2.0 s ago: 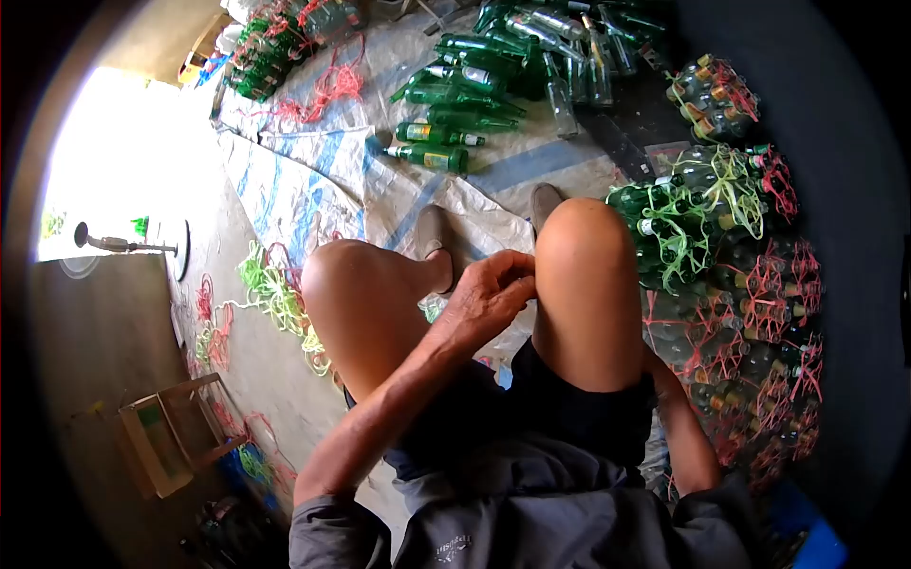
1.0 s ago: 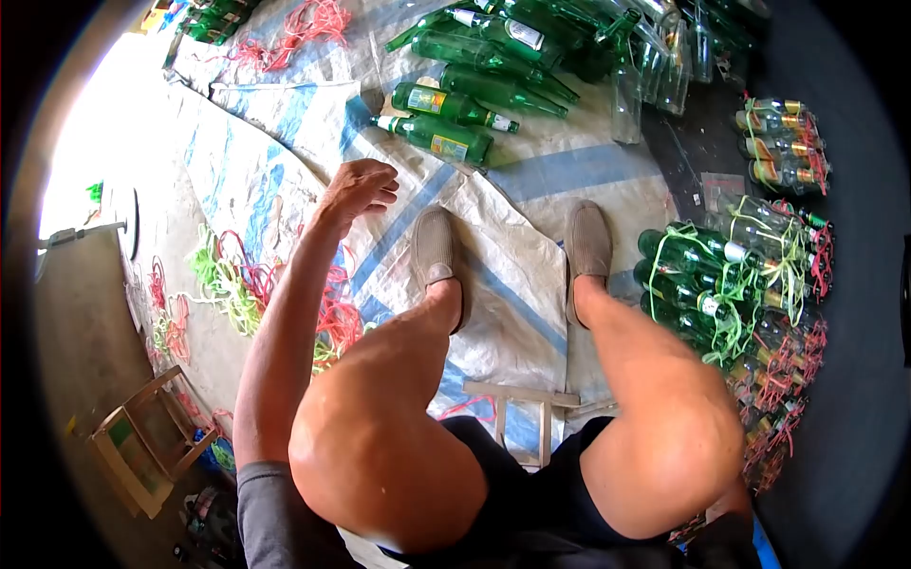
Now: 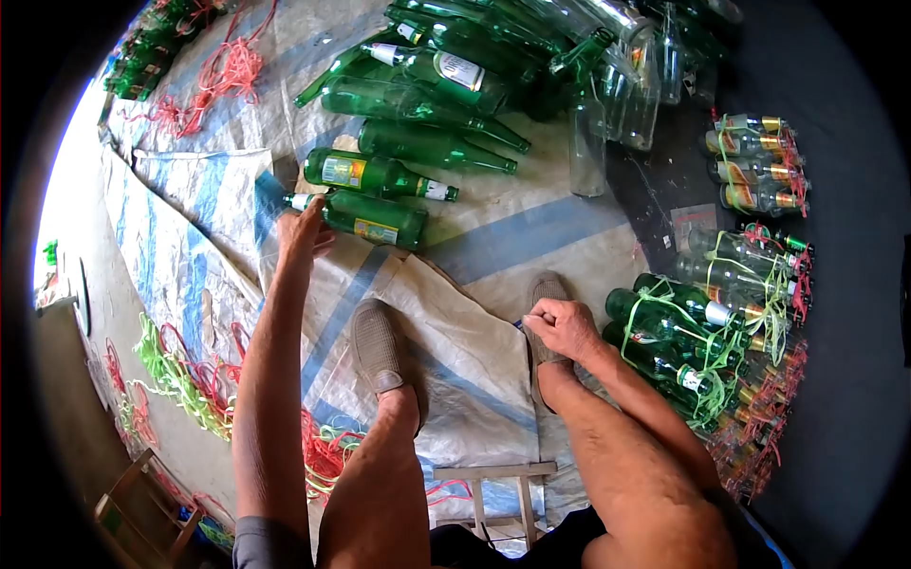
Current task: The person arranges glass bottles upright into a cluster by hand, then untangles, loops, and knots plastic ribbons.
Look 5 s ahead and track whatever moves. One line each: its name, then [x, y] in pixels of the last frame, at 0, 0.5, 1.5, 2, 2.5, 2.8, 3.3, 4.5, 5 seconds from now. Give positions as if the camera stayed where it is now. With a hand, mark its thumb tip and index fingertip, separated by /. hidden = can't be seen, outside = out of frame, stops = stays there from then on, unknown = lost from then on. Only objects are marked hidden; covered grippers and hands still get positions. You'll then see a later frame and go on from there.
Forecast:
green glass bottle with label: [366, 219] [368, 223] [423, 251] [403, 240] [393, 231] [383, 228] stops
green glass bottle with yellow label: [373, 175] [373, 175] [373, 175] [373, 175] [373, 175] [373, 175] [373, 175] [380, 173] [426, 187]
left hand: [321, 194]/[324, 222] [320, 197]/[321, 215] [433, 268]/[416, 237] [414, 255]/[396, 225] [405, 247]/[388, 218] [396, 243]/[377, 214] stops
right hand: [528, 320]/[538, 320] [528, 316]/[539, 318] [529, 316]/[539, 316] [528, 316]/[538, 316] [527, 315]/[537, 317] [527, 315]/[536, 315] [508, 262]/[514, 253] [440, 188]/[456, 178] [488, 190]/[498, 171]

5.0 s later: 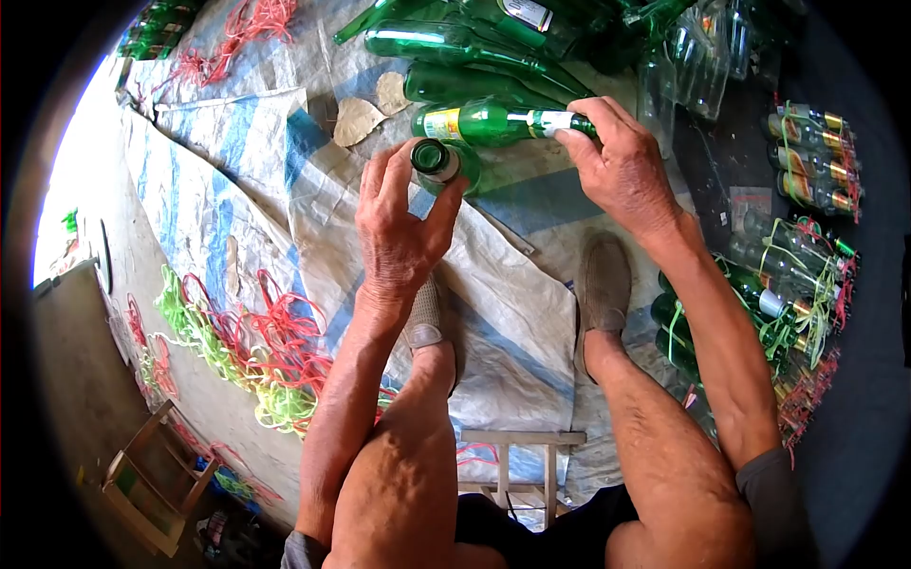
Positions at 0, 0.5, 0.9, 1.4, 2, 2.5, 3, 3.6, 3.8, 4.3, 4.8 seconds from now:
green glass bottle with yellow label: [491, 124] [546, 142] [547, 164] [529, 177] [516, 176] stops
plain green glass bottle: [477, 87] [477, 87] [477, 87] [477, 87] [477, 87] [477, 87] [472, 133] [488, 119] [514, 122] [573, 140] [595, 175]
right hand: [565, 133]/[577, 114] [602, 153]/[615, 128] [586, 169]/[599, 145] [555, 185]/[570, 156] [516, 196]/[529, 155] [583, 171]/[577, 139] [556, 156]/[562, 138] [560, 124]/[568, 99] [584, 125]/[594, 100] [625, 152]/[638, 121] [618, 189]/[630, 160]

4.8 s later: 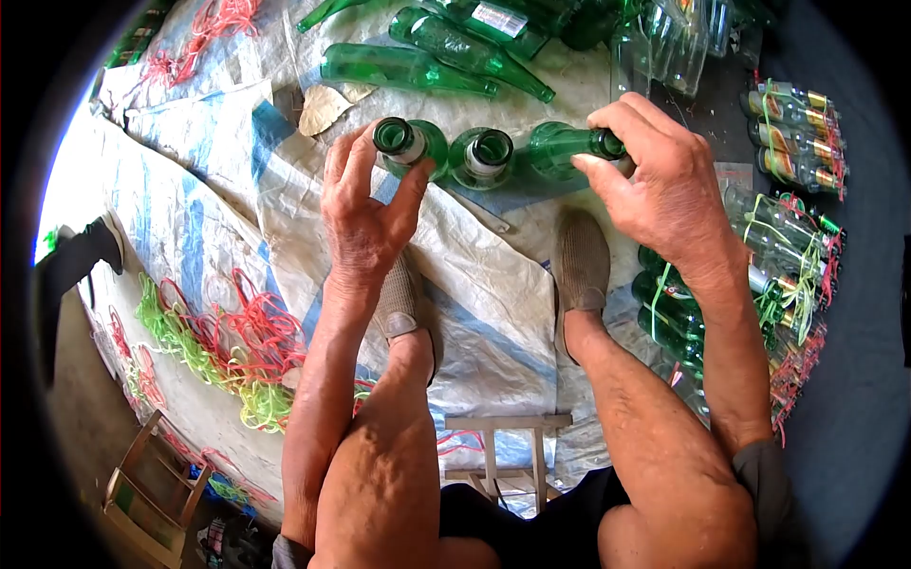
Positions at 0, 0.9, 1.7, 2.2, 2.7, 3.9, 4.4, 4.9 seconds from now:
green glass bottle with yellow label: [483, 156] [483, 156] [483, 156] [483, 156] [483, 156] [481, 132] stops
plain green glass bottle: [567, 149] [556, 176] [558, 167] [556, 159] [556, 157] [557, 130] [555, 123] [561, 122]
left hand: [422, 163]/[398, 128] [424, 165]/[399, 132] [438, 189]/[406, 149] [441, 183]/[418, 154] [461, 190]/[430, 153] [470, 178]/[417, 145] [469, 175]/[418, 148] [455, 185]/[409, 152]
right hand: [590, 162]/[602, 131] [574, 185]/[585, 146] [523, 209]/[535, 150] [511, 198]/[531, 153] [507, 195]/[535, 144] [514, 174]/[521, 124] [518, 171]/[521, 122] [552, 138]/[550, 117]

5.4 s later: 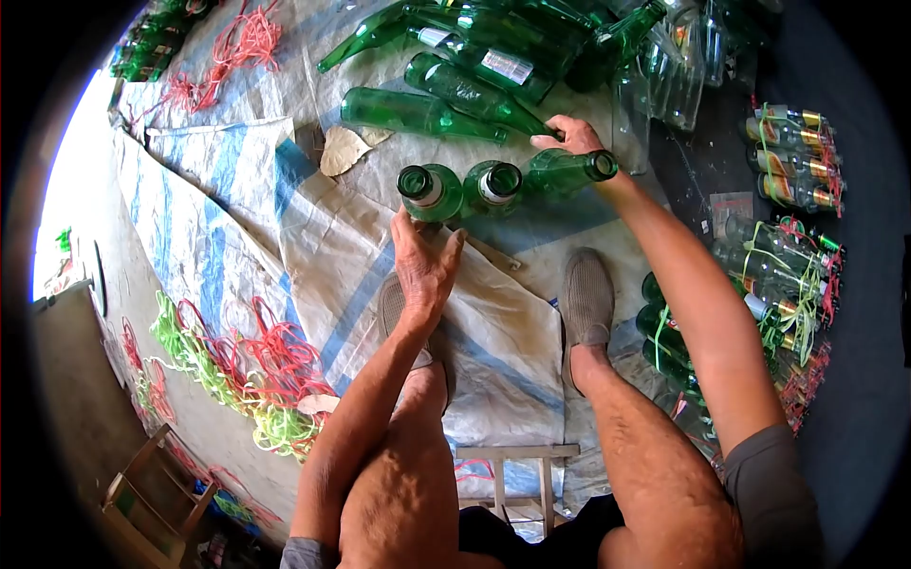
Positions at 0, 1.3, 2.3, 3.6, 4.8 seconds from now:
green glass bottle: [474, 92] [595, 259] [419, 281] [441, 265] [441, 268]
left hand: [459, 235]/[417, 201] [443, 261]/[434, 236] [447, 279]/[424, 231] [451, 268]/[436, 235] [428, 275]/[411, 233]
right hand: [532, 140]/[542, 131] [662, 277]/[674, 254] [455, 308]/[441, 271] [486, 294]/[483, 260] [548, 279]/[544, 261]

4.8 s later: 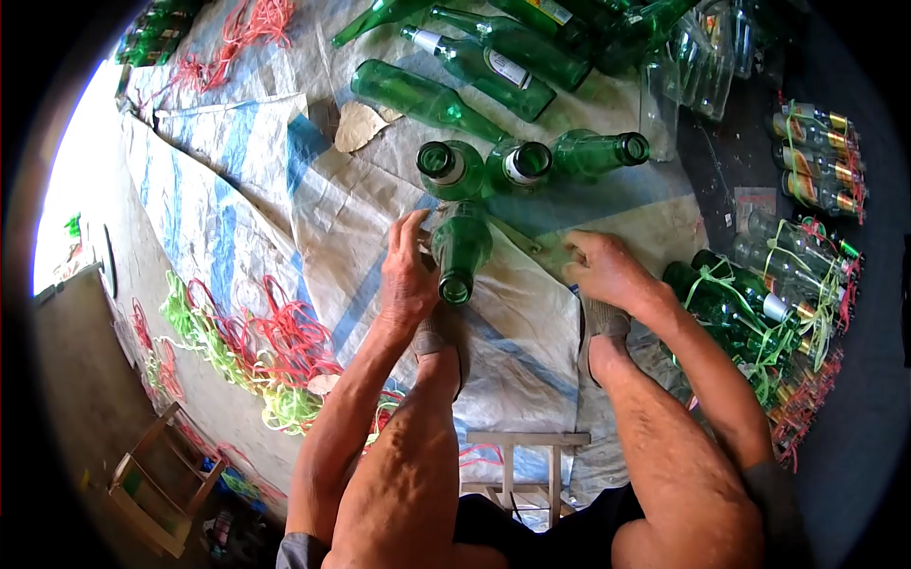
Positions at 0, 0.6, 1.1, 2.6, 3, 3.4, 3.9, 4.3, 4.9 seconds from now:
plain green glass bottle: [420, 98] [441, 98] [392, 115] [543, 270] [533, 246] [525, 235] stops
left hand: [446, 256]/[429, 212] [413, 98]/[443, 63] [375, 130]/[378, 83] [456, 293]/[428, 249] [467, 271]/[438, 227] [467, 263]/[443, 218] [464, 257]/[441, 211] [463, 259]/[435, 212] [459, 263]/[428, 220]
right hand: [571, 265]/[567, 246] [581, 264]/[582, 254] [577, 269]/[579, 260] [545, 309]/[556, 262] [533, 278]/[540, 233] [534, 266]/[533, 212] [561, 273]/[571, 213] [657, 115]/[661, 114] [660, 9]/[683, 11]

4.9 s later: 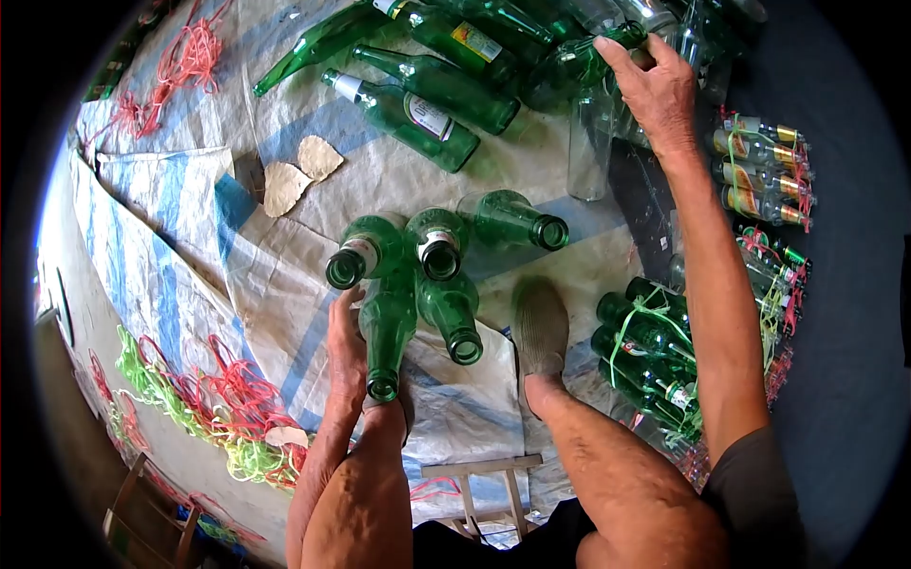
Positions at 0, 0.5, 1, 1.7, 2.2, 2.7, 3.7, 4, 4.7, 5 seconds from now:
dark green glass bottle: [575, 68] [583, 98] [602, 199] [527, 293] [519, 294] stops
plain green glass bottle: [505, 17] [505, 17] [505, 17] [505, 17] [505, 17] [505, 17] [505, 17] [505, 17] outside [582, 122]
left hand: [390, 327]/[356, 286] [384, 322]/[357, 289] [381, 322]/[362, 289] [385, 323]/[368, 292] [385, 325]/[371, 300] [386, 324]/[365, 291] stops
right hand: [598, 47]/[623, 45] [617, 93]/[624, 93] [644, 205]/[651, 198] [548, 320]/[565, 291] [535, 323]/[545, 289] [522, 320]/[537, 279] [532, 146]/[539, 128] [515, 56]/[539, 21] [549, 30]/[552, 49] [691, 178]/[685, 183]

